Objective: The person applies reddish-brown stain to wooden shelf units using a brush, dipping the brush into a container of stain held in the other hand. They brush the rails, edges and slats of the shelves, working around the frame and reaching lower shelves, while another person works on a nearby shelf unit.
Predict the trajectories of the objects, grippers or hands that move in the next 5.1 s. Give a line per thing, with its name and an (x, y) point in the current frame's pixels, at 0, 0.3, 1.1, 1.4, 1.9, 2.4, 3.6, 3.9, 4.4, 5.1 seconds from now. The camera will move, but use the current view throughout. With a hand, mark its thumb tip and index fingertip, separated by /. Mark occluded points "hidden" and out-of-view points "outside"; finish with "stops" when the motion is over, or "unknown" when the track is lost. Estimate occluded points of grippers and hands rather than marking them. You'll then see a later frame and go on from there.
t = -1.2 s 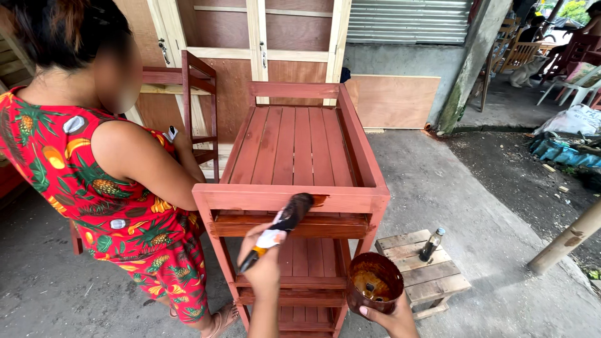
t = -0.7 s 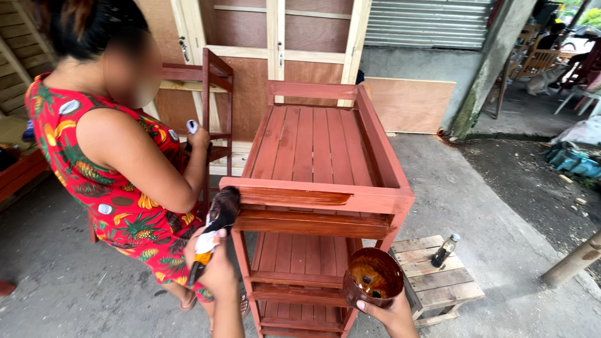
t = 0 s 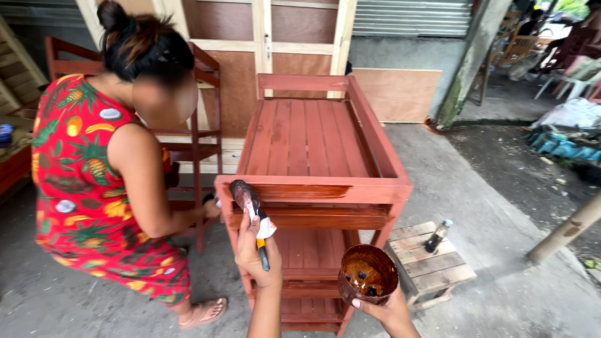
paintbrush with black and orange handle: (254, 221) (341, 218) (336, 229) (265, 225) (218, 236) (260, 237) (398, 232) (324, 218) (178, 242) (346, 227)
round brown stain container: (368, 276) (424, 274) (421, 283) (396, 278) (388, 281) (394, 277) (441, 299) (429, 296) (397, 288) (432, 297)
left hand: (266, 231)/(261, 219) (349, 226)/(346, 213) (335, 236)/(332, 224) (266, 232)/(258, 225) (226, 238)/(220, 241) (265, 243)/(256, 237) (399, 240)/(398, 228) (327, 222)/(323, 220) (188, 238)/(175, 239) (356, 234)/(351, 222)
right hand: (356, 300)/(374, 264) (410, 296)/(425, 262) (409, 306)/(424, 271) (385, 300)/(398, 267) (377, 305)/(389, 270) (384, 299)/(394, 267) (426, 323)/(442, 291) (414, 321)/(429, 288) (385, 314)/(399, 279) (418, 321)/(435, 286)

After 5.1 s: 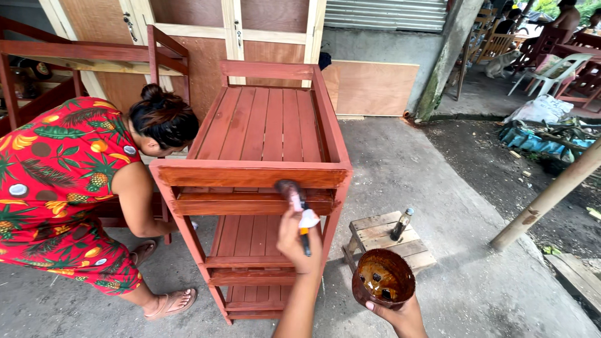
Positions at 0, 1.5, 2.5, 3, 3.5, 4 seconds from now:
paintbrush with black and orange handle: (299, 214) (134, 225) (373, 264) (337, 238) (331, 224) (328, 228)
round brown stain container: (383, 280) (340, 269) (370, 291) (363, 286) (369, 286) (377, 288)
left hand: (308, 220)/(303, 209) (143, 222)/(131, 226) (373, 279)/(372, 264) (335, 250)/(339, 241) (333, 237)/(332, 226) (333, 234)/(329, 228)
right hand: (369, 302)/(388, 269) (329, 291)/(346, 259) (356, 307)/(378, 276) (348, 308)/(373, 277) (354, 307)/(380, 278) (362, 308)/(387, 279)

